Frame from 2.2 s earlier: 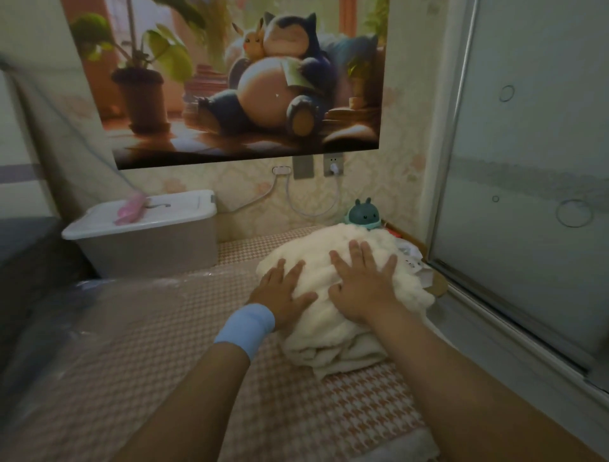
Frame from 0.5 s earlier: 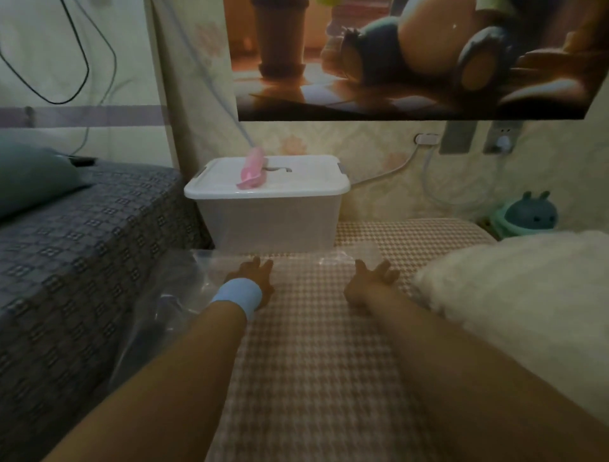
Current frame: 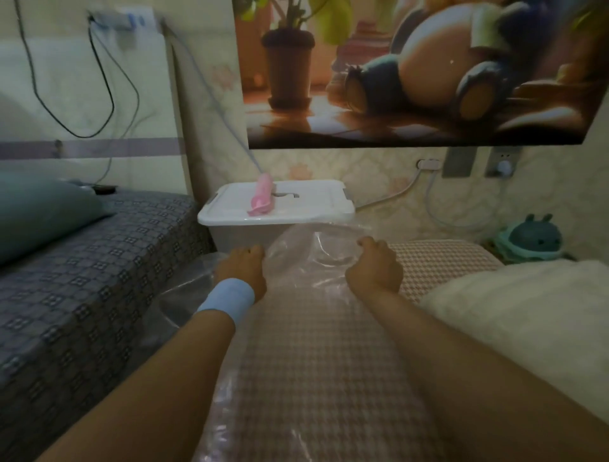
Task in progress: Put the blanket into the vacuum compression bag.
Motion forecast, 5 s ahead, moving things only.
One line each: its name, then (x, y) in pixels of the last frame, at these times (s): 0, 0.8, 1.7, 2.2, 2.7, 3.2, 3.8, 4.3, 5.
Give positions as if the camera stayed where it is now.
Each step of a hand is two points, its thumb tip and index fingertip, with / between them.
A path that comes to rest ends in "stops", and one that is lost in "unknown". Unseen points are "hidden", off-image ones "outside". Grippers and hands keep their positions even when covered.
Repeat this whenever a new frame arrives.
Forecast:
clear vacuum bag with blue valve: (285, 343) (276, 366) outside outside outside outside outside outside (418, 405)
left hand: (259, 276)/(259, 255) (310, 372)/(286, 316) outside outside outside outside (244, 430)/(284, 405) outside/(548, 339) (478, 287)/(458, 259)
right hand: (358, 264)/(361, 240) (329, 388)/(355, 348) outside outside outside outside (473, 439)/(523, 436) (589, 273)/(588, 240) (595, 275)/(573, 276)

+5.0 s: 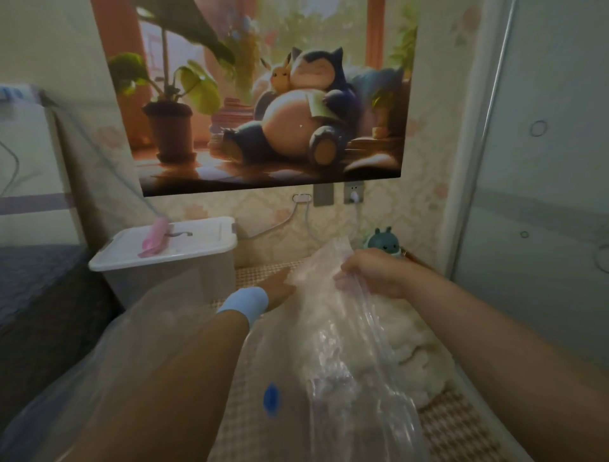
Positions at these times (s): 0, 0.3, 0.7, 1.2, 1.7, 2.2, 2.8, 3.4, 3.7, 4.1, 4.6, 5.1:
cream fluffy blanket: (373, 341) (373, 341) (373, 341) (373, 341) (373, 341) (379, 334) (364, 315) (360, 314) (365, 286) (406, 211) (360, 333) (368, 329)
clear vacuum bag with blue valve: (247, 371) (235, 355) (209, 366) (220, 393) (199, 394) (231, 368) (231, 368) (231, 368) (225, 361) (236, 378) (227, 385) (234, 391)
left hand: (295, 287)/(291, 270) (251, 260)/(242, 256) (299, 270)/(271, 244) (191, 285)/(202, 252) (280, 325)/(257, 318) (366, 315)/(358, 288) (347, 298)/(338, 287) (328, 318)/(338, 313) (308, 278)/(318, 270) (333, 320)/(329, 290) (291, 314)/(288, 287) (290, 298)/(292, 281)
right hand: (344, 270)/(338, 272) (308, 265)/(303, 269) (283, 245)/(272, 250) (287, 325)/(296, 307) (329, 279)/(335, 260) (409, 290)/(454, 291) (378, 276)/(398, 308) (354, 303)/(403, 332) (383, 262)/(405, 245) (438, 198)/(465, 173) (387, 320)/(397, 308) (312, 353)/(310, 304)

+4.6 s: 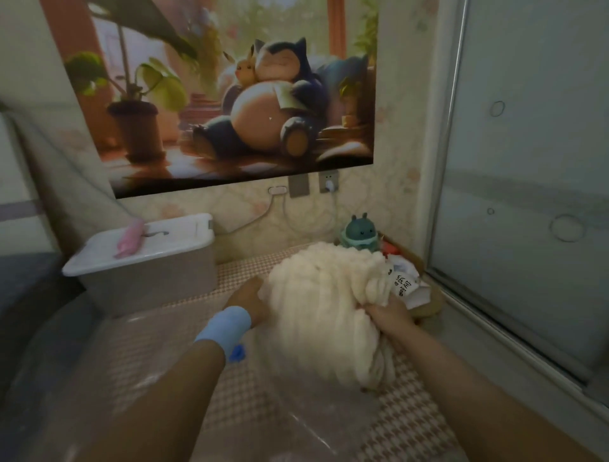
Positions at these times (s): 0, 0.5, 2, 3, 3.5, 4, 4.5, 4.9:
cream fluffy blanket: (328, 312) (336, 308) (327, 318) (335, 339) (331, 341) (315, 341) (309, 342) (322, 348)
clear vacuum bag with blue valve: (205, 371) (212, 377) (187, 366) (177, 376) (180, 369) (191, 375) (178, 411) (164, 438)
left hand: (263, 301)/(260, 276) (262, 286)/(264, 269) (249, 286)/(253, 280) (217, 293)/(213, 283) (225, 248)/(224, 262) (248, 288)/(254, 277) (256, 316)/(256, 324) (270, 376)/(241, 348)
right hand: (353, 298)/(365, 287) (284, 335)/(282, 290) (282, 264)/(292, 259) (295, 304)/(278, 283) (271, 336)/(248, 321) (248, 312)/(244, 300) (257, 309)/(262, 323) (282, 333)/(291, 342)

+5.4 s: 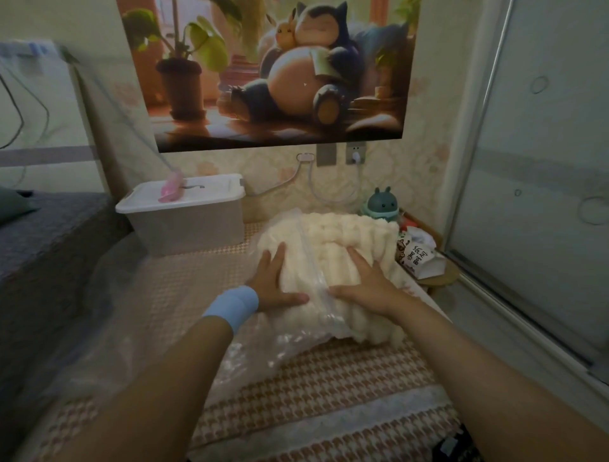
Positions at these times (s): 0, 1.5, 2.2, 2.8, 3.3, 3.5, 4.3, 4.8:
cream fluffy blanket: (333, 276) (295, 272) (297, 268) (291, 319) (277, 321) (276, 310) (265, 312) (270, 306)
clear vacuum bag with blue valve: (200, 314) (178, 322) (177, 315) (158, 318) (150, 312) (155, 304) (158, 288) (150, 286)
left hand: (308, 297)/(279, 243) (269, 276)/(255, 250) (274, 244)/(247, 230) (260, 273)/(269, 251) (270, 230)/(255, 216) (275, 234)/(262, 218) (288, 210)/(277, 222) (262, 243)/(268, 229)
right hand: (325, 289)/(349, 246) (295, 259)/(294, 247) (312, 260)/(318, 266) (311, 214)/(327, 220) (270, 276)/(279, 251) (270, 265)/(275, 247) (255, 257)/(249, 239) (262, 204)/(276, 216)

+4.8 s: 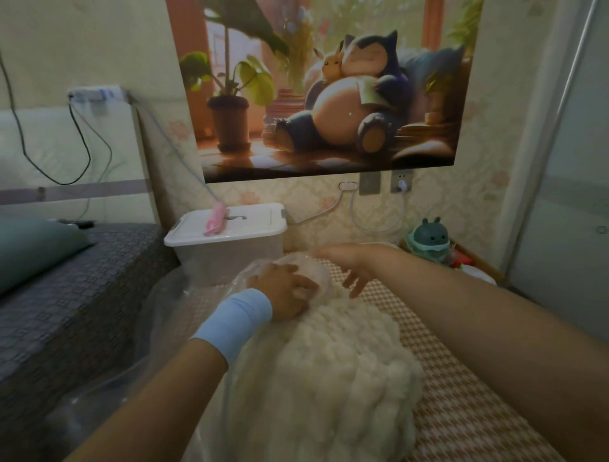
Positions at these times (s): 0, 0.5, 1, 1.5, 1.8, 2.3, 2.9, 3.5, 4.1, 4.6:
cream fluffy blanket: (319, 376) (345, 376) (354, 378) (362, 397) (330, 357) (323, 346) (300, 339) (292, 338) (295, 331) (301, 340)
clear vacuum bag with blue valve: (195, 343) (248, 308) (319, 291) (311, 311) (309, 300) (310, 286) (314, 284) (297, 273) (320, 286) (296, 282)
left hand: (310, 301)/(316, 282) (350, 322)/(342, 274) (346, 317)/(347, 278) (436, 442)/(391, 326) (389, 338)/(366, 296) (366, 341)/(360, 305) (389, 337)/(367, 271) (331, 309)/(335, 291) (368, 322)/(364, 295) (323, 332)/(333, 298)
right hand: (310, 253)/(322, 262) (376, 295)/(388, 291) (436, 290)/(417, 294) (416, 335)/(417, 352) (392, 332)/(383, 331) (400, 310)/(416, 295) (372, 323)/(367, 319) (374, 277)/(378, 268) (392, 347)/(408, 355) (352, 277)/(348, 287)

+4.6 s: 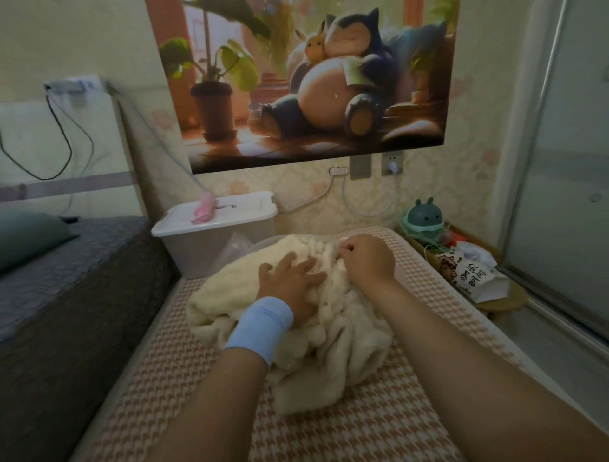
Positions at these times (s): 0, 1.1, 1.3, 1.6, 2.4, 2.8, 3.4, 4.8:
cream fluffy blanket: (293, 314) (308, 318) (314, 307) (324, 296) (323, 267) (326, 270) (288, 265) (254, 288)
clear vacuum bag with blue valve: (285, 257) (300, 264) (288, 262) (274, 265) (259, 258) (263, 258) (218, 264) (212, 266)
left hand: (315, 304)/(325, 271) (248, 274)/(249, 276) (233, 267)/(236, 282) (252, 317)/(252, 288) (263, 298)/(240, 292) (250, 272)/(250, 289) (223, 281)/(232, 300) (295, 316)/(298, 259)
right hand: (343, 249)/(340, 260) (254, 374)/(271, 311) (281, 334)/(285, 286) (297, 294)/(302, 257) (305, 280)/(294, 253) (304, 337)/(298, 287) (282, 281)/(271, 256) (312, 269)/(304, 245)

